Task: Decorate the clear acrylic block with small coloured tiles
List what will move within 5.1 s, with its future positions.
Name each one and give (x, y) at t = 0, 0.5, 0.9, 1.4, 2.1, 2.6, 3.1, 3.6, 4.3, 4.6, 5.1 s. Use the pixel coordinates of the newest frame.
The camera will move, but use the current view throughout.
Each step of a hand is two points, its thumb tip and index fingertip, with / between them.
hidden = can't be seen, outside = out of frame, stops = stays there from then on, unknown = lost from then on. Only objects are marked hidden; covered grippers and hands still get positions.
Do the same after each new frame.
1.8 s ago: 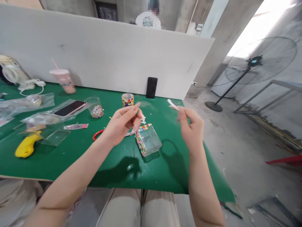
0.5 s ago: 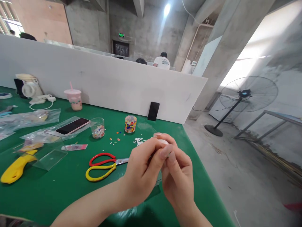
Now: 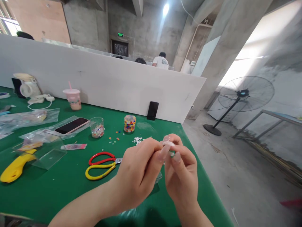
small green tile: (172, 153) (174, 161) (170, 158) (166, 155) (165, 161) (166, 160) (165, 157) (167, 157) (165, 162) (166, 159) (166, 160)
left hand: (161, 151)/(161, 167) (167, 171)/(170, 181) (163, 165)/(162, 182) (157, 165)/(157, 180) (157, 167)/(152, 183) (156, 170)/(158, 180) (155, 166)/(155, 176) (156, 165)/(159, 172) (156, 166)/(157, 175) (153, 165)/(158, 175) (155, 167)/(159, 173)
right hand: (172, 154)/(171, 150) (174, 158)/(170, 160) (173, 153)/(164, 156) (170, 150)/(161, 150) (163, 156)/(164, 173) (165, 164)/(156, 168) (167, 162)/(154, 144) (164, 157)/(150, 147) (163, 162)/(151, 150) stops

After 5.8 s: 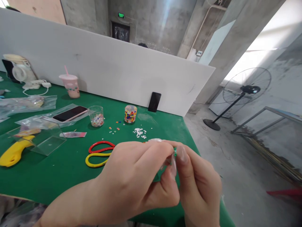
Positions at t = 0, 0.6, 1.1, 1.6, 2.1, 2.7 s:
small green tile: (175, 153) (176, 152) (174, 151) (175, 160) (174, 159) (170, 155)
left hand: (163, 159)/(163, 177) (164, 161)/(163, 167) (165, 164)/(166, 167) (162, 171)/(164, 179) (159, 168)/(165, 173) (154, 162)/(154, 173)
right hand: (172, 154)/(156, 143) (173, 154)/(160, 140) (171, 155)/(157, 143) (171, 159)/(157, 156) (171, 159)/(153, 159) (170, 157)/(152, 154)

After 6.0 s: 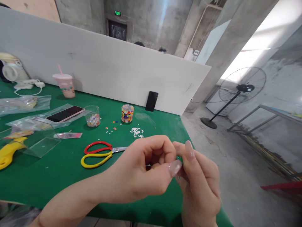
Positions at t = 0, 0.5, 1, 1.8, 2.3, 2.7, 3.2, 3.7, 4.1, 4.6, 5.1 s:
small green tile: (180, 160) (180, 160) (181, 161) (182, 160) (181, 159) (181, 159) (181, 159) (174, 156) (174, 156) (174, 156) (175, 158)
left hand: (182, 166)/(163, 170) (183, 168)/(163, 171) (182, 166)/(163, 170) (184, 165)/(163, 170) (182, 163)/(161, 169) (183, 163)/(166, 169) (177, 157)/(165, 171) (164, 167)/(160, 171) (159, 166)/(159, 172) (163, 174)/(159, 174) (165, 170)/(158, 172)
right hand: (185, 145)/(171, 181) (183, 146)/(169, 178) (184, 152)/(164, 153) (187, 149)/(164, 160) unknown

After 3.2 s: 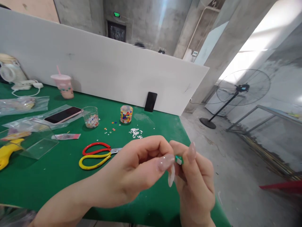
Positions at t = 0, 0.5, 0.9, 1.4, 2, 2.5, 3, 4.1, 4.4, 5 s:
small green tile: (178, 160) (172, 157) (172, 156) (172, 157) (173, 159) (174, 161) (173, 161) (173, 158) (172, 158) (169, 155)
left hand: (174, 158)/(163, 172) (162, 168)/(158, 172) (157, 167)/(157, 173) (161, 175)/(157, 175) (163, 171)/(156, 173) (166, 173)/(157, 174) (170, 170)/(156, 170) (155, 172)/(161, 175) (154, 169)/(158, 175) (153, 161)/(155, 169)
right hand: (187, 148)/(179, 180) (177, 149)/(168, 178) (175, 151)/(165, 176) (177, 149)/(165, 177) (178, 151)/(163, 176) (180, 158)/(159, 157) (176, 157)/(165, 176) (178, 151)/(171, 178) (173, 152)/(171, 178) (170, 150)/(161, 174)

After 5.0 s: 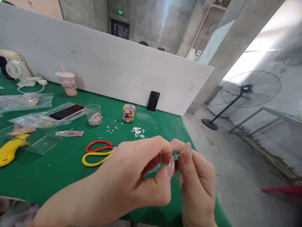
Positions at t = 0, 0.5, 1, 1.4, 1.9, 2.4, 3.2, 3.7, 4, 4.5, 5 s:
small green tile: (176, 155) (174, 149) (170, 150) (174, 150) (173, 148) (174, 146) hidden hidden hidden hidden hidden
left hand: (159, 161)/(161, 169) (160, 160)/(159, 169) (159, 155)/(160, 170) (159, 157)/(165, 161) (160, 151)/(161, 165) (159, 153)/(161, 169) (136, 121)/(134, 127) (136, 129)/(135, 127) (138, 130)/(137, 127) (138, 129)/(137, 128) (137, 127)/(136, 127)
right hand: (177, 150)/(167, 175) (171, 147)/(156, 137) (169, 149)/(158, 134) (172, 146)/(159, 136) (172, 141)/(157, 134) (176, 141)/(157, 137) (172, 132)/(157, 130) (155, 152)/(150, 147) (154, 146)/(148, 142) (151, 141)/(145, 137) (148, 141)/(143, 137)

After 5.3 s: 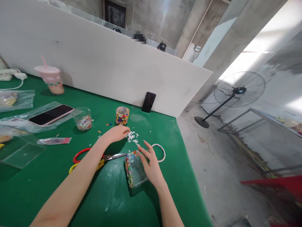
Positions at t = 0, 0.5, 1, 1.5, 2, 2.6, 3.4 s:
clear acrylic block with coloured tiles: (137, 169) (137, 169) (137, 169) (138, 168) (137, 168) (137, 178) (138, 174)
left hand: (131, 135)/(129, 134) (127, 130)/(128, 133) (133, 135)/(131, 136) (132, 134)/(131, 137) (142, 142)/(133, 151) (151, 165)/(142, 166) (138, 148)/(141, 157)
right hand: (140, 154)/(137, 146) (141, 150)/(139, 143) (141, 151)/(140, 144) (141, 151)/(141, 148) (148, 147)/(140, 151) (152, 157)/(145, 162) (146, 153)/(146, 149)

